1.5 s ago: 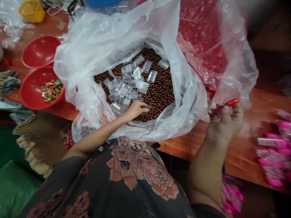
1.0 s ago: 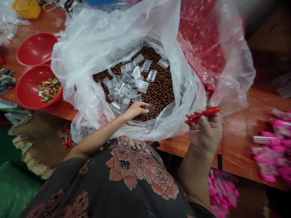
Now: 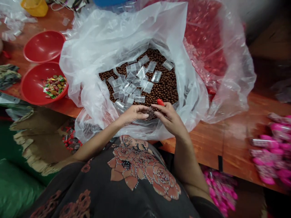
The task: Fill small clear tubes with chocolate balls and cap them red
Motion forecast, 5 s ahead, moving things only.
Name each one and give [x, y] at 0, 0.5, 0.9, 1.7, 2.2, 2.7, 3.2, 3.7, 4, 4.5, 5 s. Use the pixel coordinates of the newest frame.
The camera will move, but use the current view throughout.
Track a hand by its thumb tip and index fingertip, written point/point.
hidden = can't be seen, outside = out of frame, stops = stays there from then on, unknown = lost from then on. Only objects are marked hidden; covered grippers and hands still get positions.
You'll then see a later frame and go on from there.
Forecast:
small clear plastic tube: [148, 113] [146, 112] [153, 119] [149, 120] [149, 121] [150, 121] [150, 120] [145, 122] [141, 126] [141, 128] [139, 127]
red plastic cap: [161, 103] [163, 106] [163, 108] [153, 113] [150, 115] [151, 114] [151, 112] [147, 116] [144, 119] [142, 122] [139, 119]
left hand: [149, 116]/[152, 110] [145, 117]/[148, 111] [150, 125]/[154, 118] [149, 125]/[154, 119] [150, 126]/[153, 120] [150, 125]/[153, 117] [148, 123]/[152, 117] [142, 110]/[149, 117] [143, 111]/[148, 119] [141, 115]/[146, 118] [138, 113]/[144, 117]
right hand: [156, 113]/[152, 106] [161, 113]/[162, 99] [164, 114]/[164, 101] [155, 123]/[156, 108] [157, 121]/[164, 105] [157, 119]/[156, 106] [146, 128]/[151, 110] [144, 130]/[149, 115] [140, 133]/[146, 117] [137, 132]/[141, 118] [135, 133]/[139, 116]

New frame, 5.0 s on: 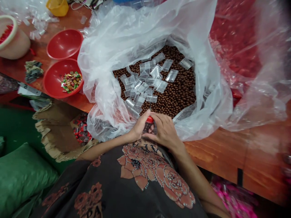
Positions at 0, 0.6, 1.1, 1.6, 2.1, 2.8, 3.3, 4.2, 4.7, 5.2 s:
small clear plastic tube: [149, 127] hidden hidden [90, 105] stops
red plastic cap: [150, 119] hidden hidden [87, 102] stops
small clear plastic tube: [152, 99] [152, 99] [152, 99] [152, 105] [156, 108] [166, 107] [164, 107] [168, 112] [167, 114] [167, 115]
red plastic cap: hidden hidden hidden hidden [239, 98] [264, 128] [220, 125] [174, 106] [175, 102] [176, 109]
left hand: [149, 113]/[156, 117] [84, 94]/[89, 95] [102, 90]/[101, 85] [153, 103]/[155, 102] [157, 111]/[155, 106] [165, 109]/[161, 103] [162, 111]/[165, 105] [165, 115]/[166, 109] [165, 118]/[166, 113] [165, 118]/[166, 114]
right hand: [145, 133]/[150, 116] [210, 108]/[233, 97] unknown

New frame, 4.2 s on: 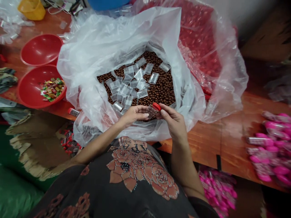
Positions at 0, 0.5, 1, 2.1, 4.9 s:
small clear plastic tube: [152, 112] [152, 115] [152, 115] [143, 123] [70, 108]
red plastic cap: [157, 107] [157, 103] [158, 109] [145, 115] [72, 103]
left hand: [150, 115]/[151, 110] [150, 119]/[152, 114] [150, 119]/[151, 114] [144, 108]/[151, 113] [129, 103]/[130, 99]
right hand: [162, 110]/[160, 104] [161, 110]/[164, 96] [162, 116]/[172, 102] [140, 127]/[144, 113] [200, 91]/[197, 94]

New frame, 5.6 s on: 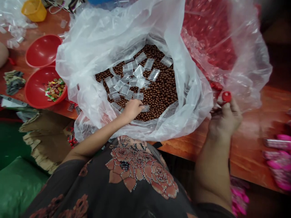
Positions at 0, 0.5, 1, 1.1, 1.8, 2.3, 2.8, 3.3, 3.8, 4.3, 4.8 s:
small clear plastic tube: [145, 108] [154, 107] [154, 106] [155, 107] [157, 106] [156, 109] [155, 111] [155, 112] [155, 112] [145, 119] [141, 119]
red plastic cap: [226, 97] [230, 113] [198, 114] [198, 113] [192, 116] [181, 110] [159, 107] [159, 108] [159, 110] [147, 112] [145, 113]
left hand: [144, 107]/[145, 109] [152, 107]/[153, 105] [151, 108]/[154, 105] [150, 109]/[153, 106] [155, 108]/[155, 106] [152, 110]/[153, 107] [152, 113]/[153, 110] [151, 115]/[153, 112] [150, 115]/[152, 112] [146, 102]/[153, 104] [137, 100]/[149, 102]
right hand: [223, 104]/[225, 99] [214, 120]/[233, 107] [197, 115]/[195, 107] [196, 115]/[195, 107] [195, 117]/[192, 111] [182, 114]/[182, 107] [163, 112]/[160, 102] [163, 112]/[160, 102] [154, 117]/[157, 103] [140, 125]/[144, 108] [150, 118]/[154, 110]

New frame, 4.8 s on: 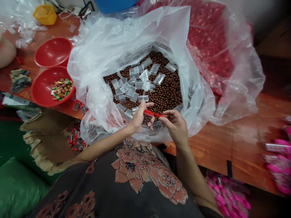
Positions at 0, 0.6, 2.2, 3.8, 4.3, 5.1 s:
small clear plastic tube: [147, 119] [148, 122] [77, 110] stops
red plastic cap: [151, 113] [150, 115] [78, 103] stops
small clear plastic tube: [136, 110] [136, 110] [143, 109] [154, 109] [158, 106] [157, 107]
left hand: [145, 101]/[155, 103] [149, 108]/[155, 107] [141, 113]/[144, 107] [157, 109]/[153, 103] [159, 106]/[156, 101] [157, 109]/[157, 101]
right hand: [157, 118]/[161, 111] [142, 129]/[148, 109] unknown

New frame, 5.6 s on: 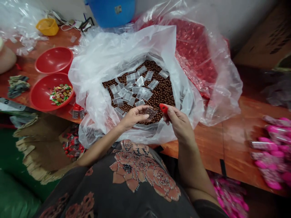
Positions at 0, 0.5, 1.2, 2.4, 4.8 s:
small clear plastic tube: [151, 113] [148, 117] [143, 122] [143, 124] hidden
red plastic cap: [164, 110] [153, 113] [146, 116] [145, 117] hidden
small clear plastic tube: hidden hidden hidden [127, 117] [137, 110]
left hand: [150, 116]/[152, 108] [149, 120]/[151, 111] [144, 107]/[151, 112] [144, 110]/[146, 120] [136, 113]/[138, 110]
right hand: [167, 108]/[161, 105] [152, 119]/[150, 108] [141, 128]/[144, 114] [139, 129]/[143, 112] [196, 98]/[197, 100]

